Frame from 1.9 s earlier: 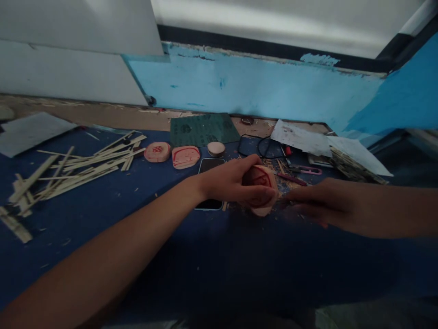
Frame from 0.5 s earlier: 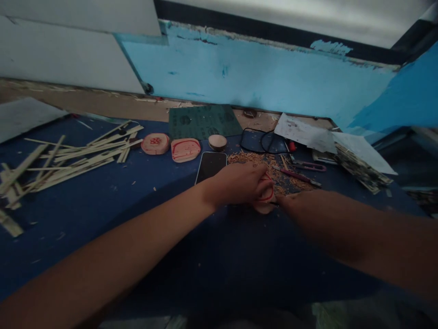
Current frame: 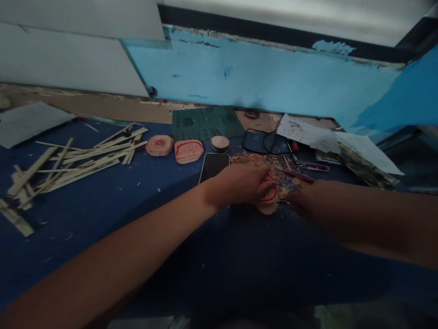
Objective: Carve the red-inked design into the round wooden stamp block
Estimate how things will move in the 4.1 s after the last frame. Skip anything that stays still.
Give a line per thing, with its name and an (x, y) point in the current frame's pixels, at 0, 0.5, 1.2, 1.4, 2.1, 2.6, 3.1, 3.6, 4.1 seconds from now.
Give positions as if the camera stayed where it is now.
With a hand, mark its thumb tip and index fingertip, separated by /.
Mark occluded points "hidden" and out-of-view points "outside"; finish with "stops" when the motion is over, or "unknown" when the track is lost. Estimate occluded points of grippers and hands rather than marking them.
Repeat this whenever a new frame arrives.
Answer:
wooden-handled carving tool: (285, 204) (286, 203) (288, 202) (290, 200) (295, 191) (302, 164) (306, 170) (293, 182) (303, 173)

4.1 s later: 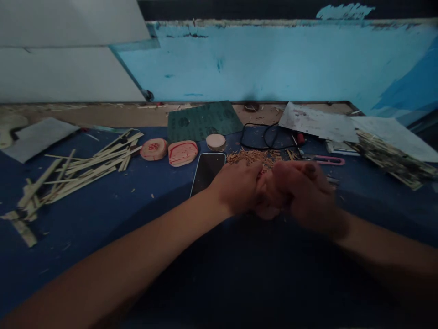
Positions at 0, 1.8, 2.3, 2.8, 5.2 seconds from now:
wooden-handled carving tool: (302, 174) (307, 167) (308, 186) (299, 202) (289, 202)
right hand: (277, 153)/(297, 200) (292, 147)/(305, 188) (311, 196)/(305, 185) (305, 212)/(287, 217) (295, 216)/(297, 226)

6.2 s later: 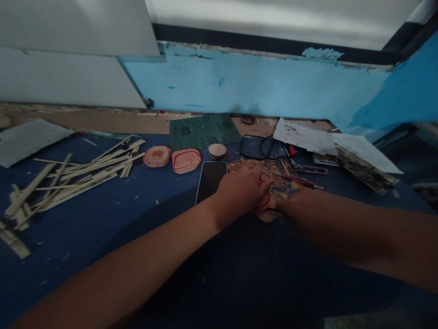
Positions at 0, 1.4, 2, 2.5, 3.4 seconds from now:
wooden-handled carving tool: (277, 210) (300, 175) (304, 177) (300, 171) (299, 178)
left hand: (272, 182)/(258, 180) (263, 182)/(260, 186) (261, 187)/(259, 185) (257, 183)/(261, 186) (268, 181)/(258, 190)
right hand: (289, 226)/(278, 231) (279, 166)/(299, 196) (293, 166)/(296, 204) (283, 162)/(299, 200) (277, 174)/(292, 209)

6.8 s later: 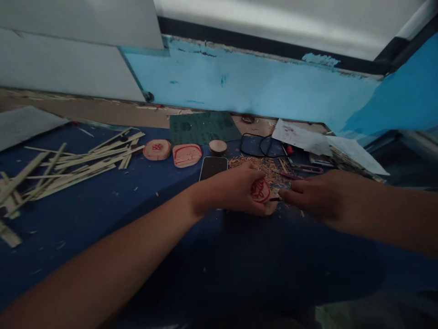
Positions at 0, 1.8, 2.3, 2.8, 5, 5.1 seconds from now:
wooden-handled carving tool: (282, 198) (279, 200) (278, 203) (293, 196) (283, 185) (282, 186)
left hand: (270, 212)/(263, 188) (262, 179)/(262, 179) (264, 176)/(263, 180) (261, 180)/(265, 182) unknown
right hand: (299, 204)/(288, 204) (296, 206)/(284, 202) (296, 211)/(285, 212) (280, 210)/(274, 207) (289, 156)/(302, 197) (288, 159)/(299, 198)

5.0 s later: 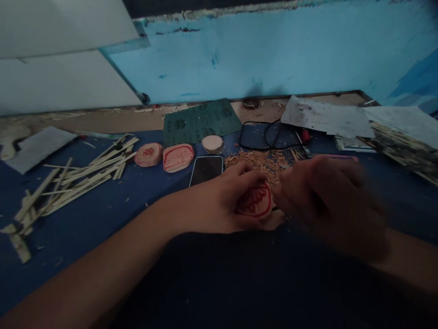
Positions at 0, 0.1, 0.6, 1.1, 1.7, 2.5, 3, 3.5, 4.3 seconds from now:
round wooden stamp block with red-inked design: hidden (255, 201) (253, 202) (256, 201) (255, 200) (260, 198) (262, 203) (258, 200) (267, 203)
wooden-handled carving tool: (282, 204) (281, 204) (285, 197) (323, 185) (347, 165) (341, 172) (325, 209) (321, 172) (273, 176)
right hand: (288, 158)/(316, 223) (289, 160)/(311, 222) (307, 130)/(308, 193) (281, 168)/(296, 221) (300, 136)/(315, 204) (303, 143)/(313, 209) (261, 198)/(295, 238) (274, 164)/(292, 210) (307, 205)/(315, 203)

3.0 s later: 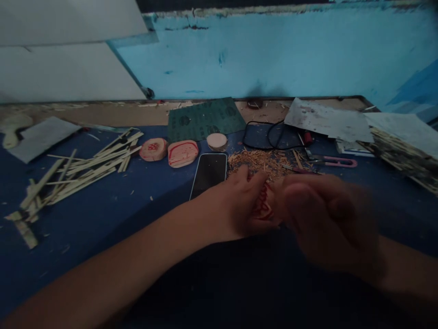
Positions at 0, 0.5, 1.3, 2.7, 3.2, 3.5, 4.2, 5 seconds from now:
round wooden stamp block with red-inked design: (264, 201) (262, 196) (271, 199) (253, 197) (252, 194) (255, 193) (264, 199) (266, 203)
wooden-handled carving tool: (328, 204) (325, 171) (278, 174) (328, 168) (303, 184) (305, 195) (336, 194) (345, 191)
left hand: (280, 226)/(268, 191) (300, 226)/(309, 170) (310, 204)/(302, 207) (270, 211)/(258, 185) (250, 165)/(257, 158) (274, 216)/(260, 192) (280, 223)/(284, 198) (285, 224)/(286, 202)
right hand: (270, 193)/(298, 231) (283, 162)/(296, 205) (307, 204)/(314, 203) (310, 182)/(306, 195) (284, 168)/(287, 182) (331, 131)/(343, 189) (347, 144)/(350, 215) (311, 158)/(319, 216)

